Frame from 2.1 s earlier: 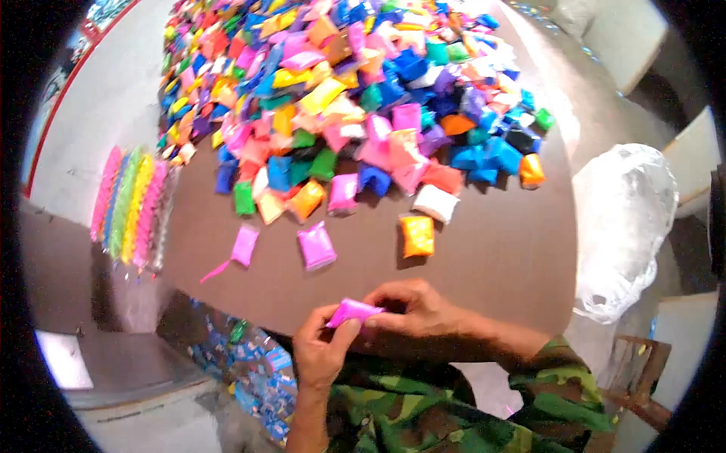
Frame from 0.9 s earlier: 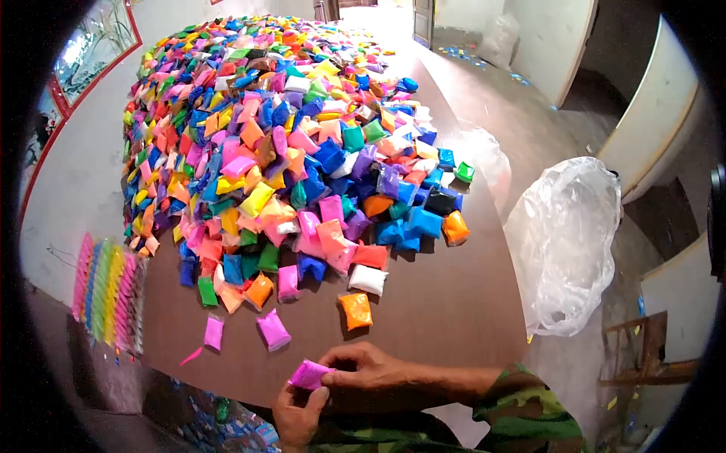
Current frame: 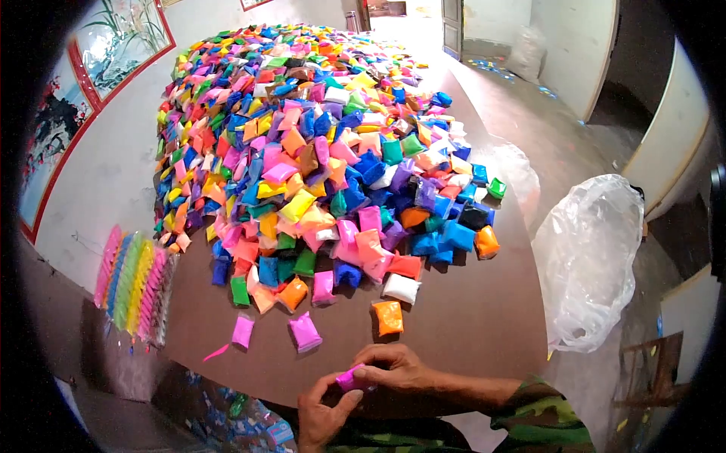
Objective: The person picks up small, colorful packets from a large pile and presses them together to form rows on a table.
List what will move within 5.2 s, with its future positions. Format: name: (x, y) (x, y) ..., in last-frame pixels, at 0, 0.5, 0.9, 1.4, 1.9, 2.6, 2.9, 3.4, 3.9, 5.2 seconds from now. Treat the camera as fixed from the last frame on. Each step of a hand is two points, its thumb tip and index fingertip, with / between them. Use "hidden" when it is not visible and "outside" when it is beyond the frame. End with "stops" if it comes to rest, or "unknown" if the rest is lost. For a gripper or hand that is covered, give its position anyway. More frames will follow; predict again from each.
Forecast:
pink clay packet: (353, 379) (346, 378) (346, 379) (345, 381) (336, 381) (337, 353) (336, 351) (337, 355) (337, 355) (337, 368)
left hand: (357, 392)/(347, 380) (344, 382)/(338, 376) (341, 381)/(335, 377) (340, 382)/(336, 374) (335, 384)/(331, 376) (346, 376)/(332, 354) (346, 377)/(337, 357) (335, 375)/(328, 357) (332, 404)/(327, 399) (329, 379)/(325, 370)
right hand: (357, 373)/(353, 373) (353, 377)/(349, 373) (353, 382)/(349, 372) (352, 387)/(348, 376) (360, 385)/(348, 377) (362, 366)/(352, 355) (360, 374)/(344, 353) (358, 377)/(343, 358) (357, 375)/(342, 361) (366, 396)/(349, 377)

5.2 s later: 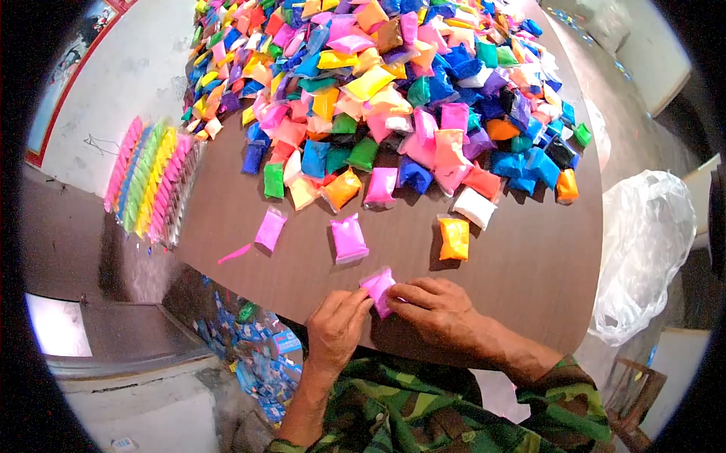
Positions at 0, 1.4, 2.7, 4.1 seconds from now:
pink plastic knife: hidden (367, 274) (361, 277) (334, 292)
left hand: (367, 303)/(364, 292) (360, 283)/(359, 277) (355, 287)/(354, 282) (332, 305)/(331, 300)

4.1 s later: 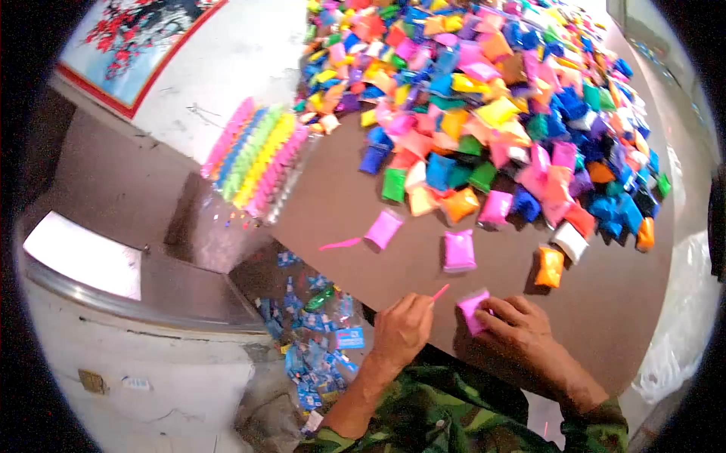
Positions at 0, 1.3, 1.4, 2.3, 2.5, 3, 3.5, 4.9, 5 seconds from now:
pink plastic knife: (436, 297) (342, 308) (376, 309) (429, 311) (441, 311) (431, 321) hidden (451, 301) (462, 309)
left hand: (431, 308)/(431, 303) (344, 314)/(341, 316) (371, 319)/(366, 316) (456, 331)/(453, 332) (433, 317)/(430, 323) (439, 329)/(431, 331) (455, 338)/(451, 333) (442, 311)/(437, 313) (457, 318)/(451, 318)

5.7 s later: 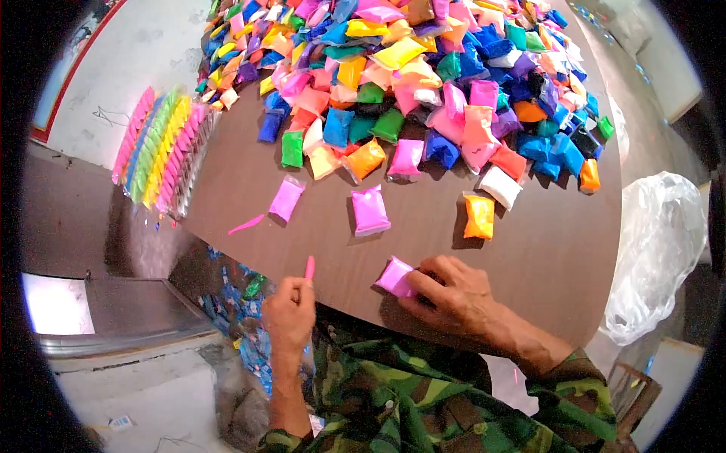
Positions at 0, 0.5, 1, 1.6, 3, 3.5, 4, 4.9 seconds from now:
pink clay packet: (397, 277) (418, 253) (418, 253) (418, 251) (418, 250) (419, 251) (323, 207) (309, 211)
pink clay packet: (370, 211) (370, 211) (356, 262) (348, 252) (352, 264) stops
pink plastic knife: (309, 275) (282, 258) stops
left hand: (309, 283)/(304, 287) (336, 252)/(321, 230) (345, 260)/(350, 262) (360, 281)/(351, 255) (368, 289)/(356, 261) (417, 267)/(415, 231) (327, 223)/(309, 208) (381, 287)/(367, 257)
right hand: (410, 300)/(413, 284) (428, 275)/(431, 258) (430, 274)/(433, 257) (430, 273)/(431, 253) (434, 271)/(426, 252) (439, 261)/(431, 247) (433, 267)/(431, 253) (435, 268)/(431, 256)

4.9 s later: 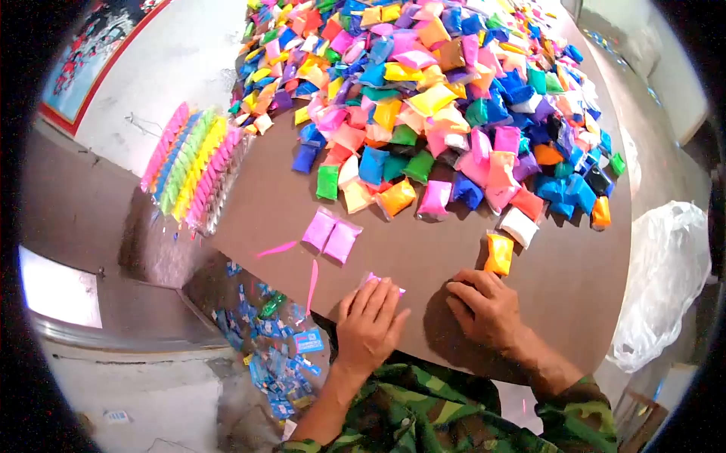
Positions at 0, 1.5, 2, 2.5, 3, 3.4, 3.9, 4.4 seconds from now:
pink clay packet: (382, 290) (363, 296) (360, 289) (333, 295) (339, 291) (341, 292) (345, 293) (376, 296)
left hand: (406, 315)/(395, 287) (388, 325)/(369, 290) (392, 323)/(379, 291) (354, 328)/(341, 310) (312, 323)/(303, 313) (313, 320)/(304, 311) (313, 312)/(305, 301) (314, 303)/(306, 295)
right hand: (457, 300)/(455, 289) (447, 303)/(445, 295) (409, 303)/(406, 293) (363, 327)/(355, 300) (363, 327)/(353, 295) (362, 328)/(351, 300) (360, 327)/(351, 298) (385, 325)/(384, 295)

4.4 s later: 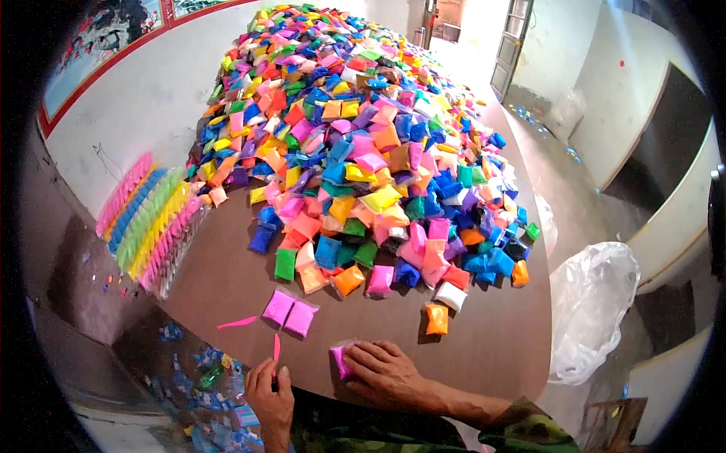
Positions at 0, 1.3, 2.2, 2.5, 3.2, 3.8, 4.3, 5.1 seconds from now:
pink plastic knife: (276, 352) (269, 350) (318, 373) (329, 370) (326, 355) (331, 355) stops
left hand: (282, 371)/(273, 364) (270, 358)/(266, 360) (315, 379)/(312, 375) (327, 374)/(323, 374) (326, 355)/(321, 357) (347, 356)/(343, 356) (337, 359)/(330, 358) (331, 357)/(325, 360)
right hand: (352, 384)/(348, 360) (362, 381)/(352, 362) (364, 386)/(354, 364) (367, 385)/(355, 363) (367, 386)/(354, 366) (364, 387)/(353, 367) (366, 386)/(355, 367) (359, 376)/(354, 361)

